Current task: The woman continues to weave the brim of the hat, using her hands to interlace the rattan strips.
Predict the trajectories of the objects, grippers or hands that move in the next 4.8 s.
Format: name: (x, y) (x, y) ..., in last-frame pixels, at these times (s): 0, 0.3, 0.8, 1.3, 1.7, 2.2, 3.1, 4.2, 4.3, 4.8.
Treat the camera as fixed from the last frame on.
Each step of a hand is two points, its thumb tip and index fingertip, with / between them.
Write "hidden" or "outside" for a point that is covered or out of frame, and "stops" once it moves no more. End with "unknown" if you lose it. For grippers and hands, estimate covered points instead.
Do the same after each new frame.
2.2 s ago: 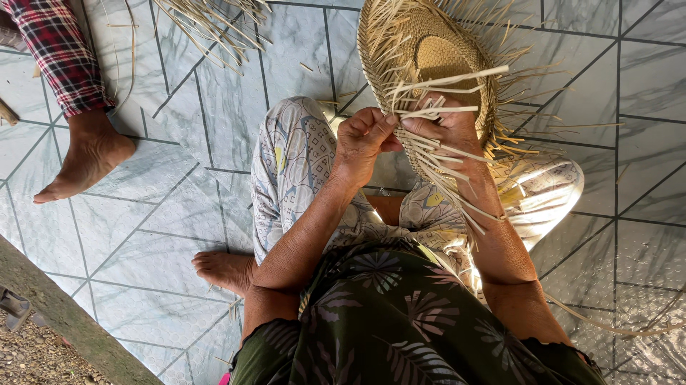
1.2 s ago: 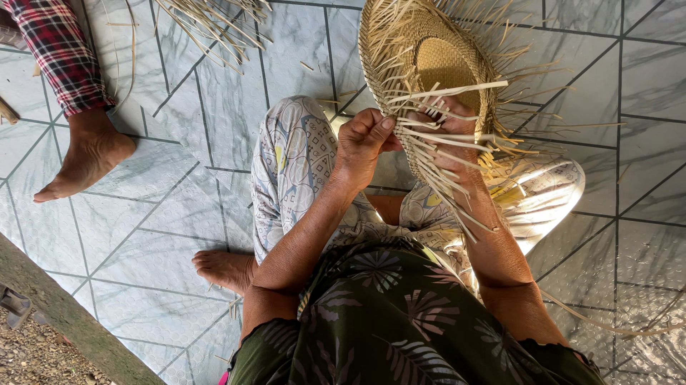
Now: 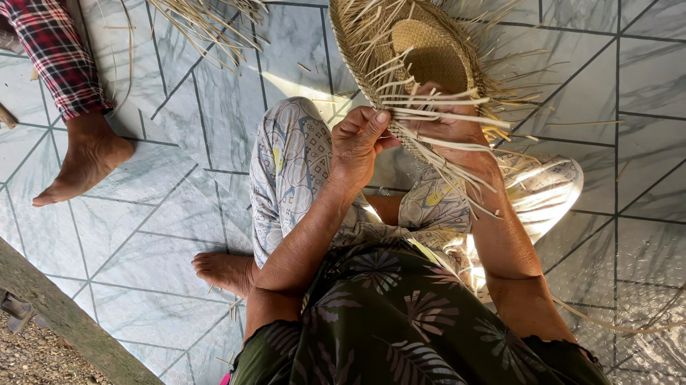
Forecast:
right hand: (404, 126)/(409, 111) (397, 111)/(402, 111) (399, 123)/(408, 116) (398, 116)/(405, 110) (424, 100)/(426, 98) (407, 115)/(413, 109) (397, 114)/(403, 109) (394, 121)/(403, 115) (393, 121)/(402, 116) (405, 113)/(409, 105)

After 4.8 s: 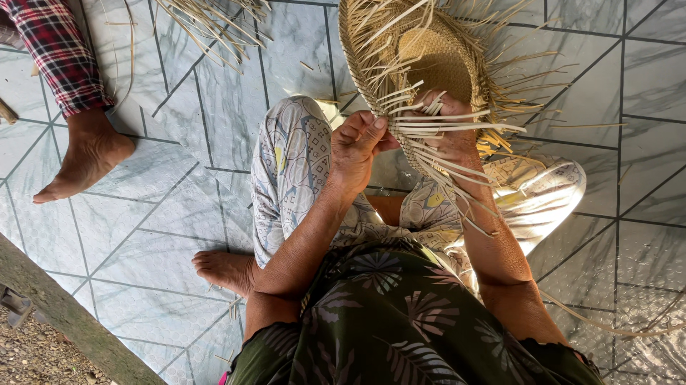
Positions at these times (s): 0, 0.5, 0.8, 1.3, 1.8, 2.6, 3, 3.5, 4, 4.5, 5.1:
woven straw hat: (416, 73) (419, 71) (418, 71) (423, 75) (421, 75) (422, 73) (424, 73) (426, 75) stops
right hand: (407, 113)/(412, 105) (399, 122)/(406, 118) (406, 117)/(415, 112) (392, 125)/(403, 120) (402, 119)/(410, 120) (403, 117)/(413, 119) (402, 125)/(404, 121) (401, 118)/(411, 118) (395, 127)/(406, 124) (393, 128)/(400, 117) (399, 127)/(419, 119)

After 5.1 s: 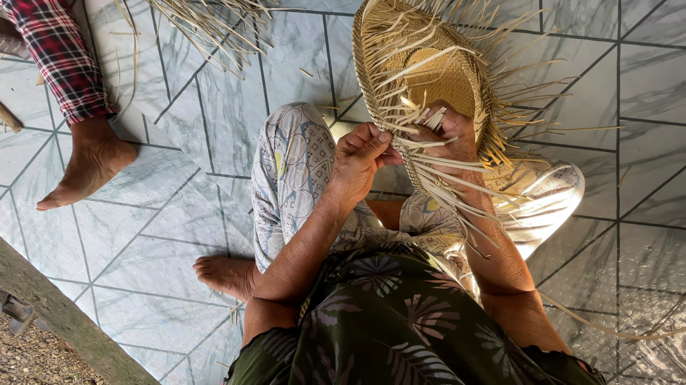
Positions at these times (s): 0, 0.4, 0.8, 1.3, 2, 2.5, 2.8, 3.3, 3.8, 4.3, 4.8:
left hand: (385, 135)/(381, 139) (395, 140)/(388, 138) (383, 127)/(383, 134) (386, 133)/(388, 137) (384, 126)/(386, 139) (382, 129)/(388, 142) (379, 127)/(382, 137) (382, 130)/(380, 141) (369, 123)/(375, 132) (378, 128)/(378, 137) (413, 155)/(406, 130)
right hand: (397, 132)/(417, 124) (402, 122)/(412, 115) (392, 135)/(398, 127) (395, 123)/(407, 118) (396, 133)/(400, 125) (412, 124)/(413, 114) (396, 131)/(396, 126) (402, 132)/(417, 128) (383, 136)/(392, 126) (404, 130)/(400, 129) (394, 131)/(398, 118)

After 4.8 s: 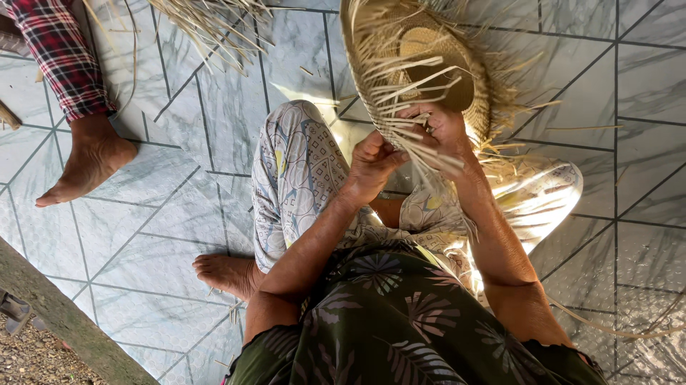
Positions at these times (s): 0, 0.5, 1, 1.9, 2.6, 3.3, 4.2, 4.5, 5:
left hand: (415, 153)/(408, 128) (388, 128)/(383, 136) (388, 126)/(387, 140) (389, 122)/(387, 129) (387, 122)/(387, 136) (385, 125)/(381, 143) (384, 124)/(381, 140) (384, 121)/(384, 133) (382, 121)/(386, 135)
right hand: (396, 128)/(401, 116) (401, 130)/(408, 120) (402, 120)/(412, 116) (401, 128)/(409, 122) (398, 129)/(404, 126) (409, 129)/(424, 125) (408, 131)/(406, 130) (393, 127)/(403, 120) (421, 127)/(415, 120)

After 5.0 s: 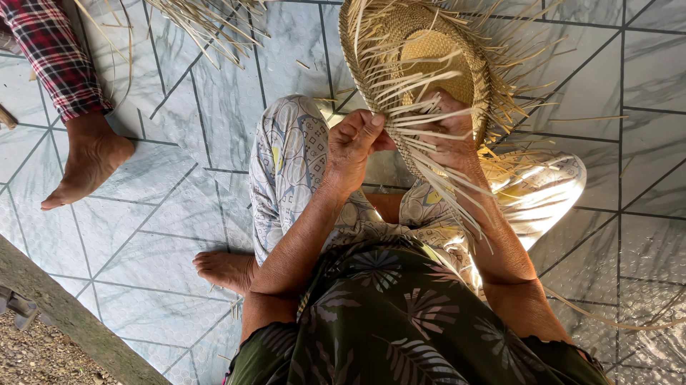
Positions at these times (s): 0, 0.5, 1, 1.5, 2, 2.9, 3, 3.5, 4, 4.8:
left hand: (377, 117)/(381, 131) (379, 116)/(378, 131) (378, 119)/(380, 133) (377, 114)/(380, 132) (380, 120)/(377, 144) (375, 121)/(379, 135) (374, 119)/(376, 131) (379, 122)/(377, 136) (375, 118)/(376, 134) (374, 122)/(374, 131)
right hand: (417, 123)/(411, 114) (393, 134)/(401, 117) (396, 120)/(402, 123) (407, 118)/(406, 108) (400, 120)/(406, 107) (390, 121)/(392, 121) (389, 122)/(393, 123) (397, 122)/(402, 110) (401, 124)/(403, 116) (401, 120)/(409, 125)

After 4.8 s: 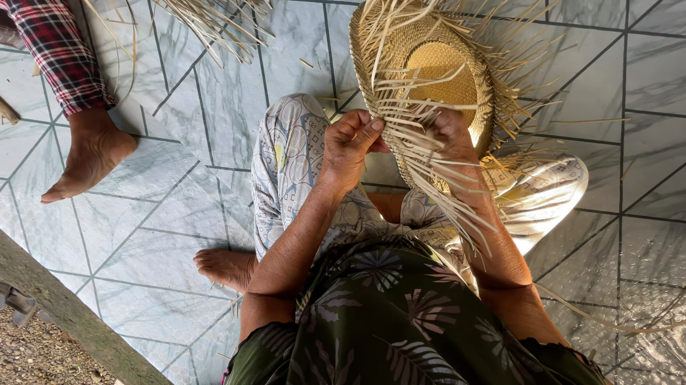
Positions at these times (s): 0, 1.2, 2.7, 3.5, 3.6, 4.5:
left hand: (378, 121)/(378, 130) (415, 148)/(405, 143) (390, 123)/(389, 133) stops
right hand: (406, 120)/(414, 125) (420, 129)/(423, 113) (393, 124)/(403, 115) (396, 128)/(405, 126) (390, 127)/(402, 128) (404, 125)/(403, 127)

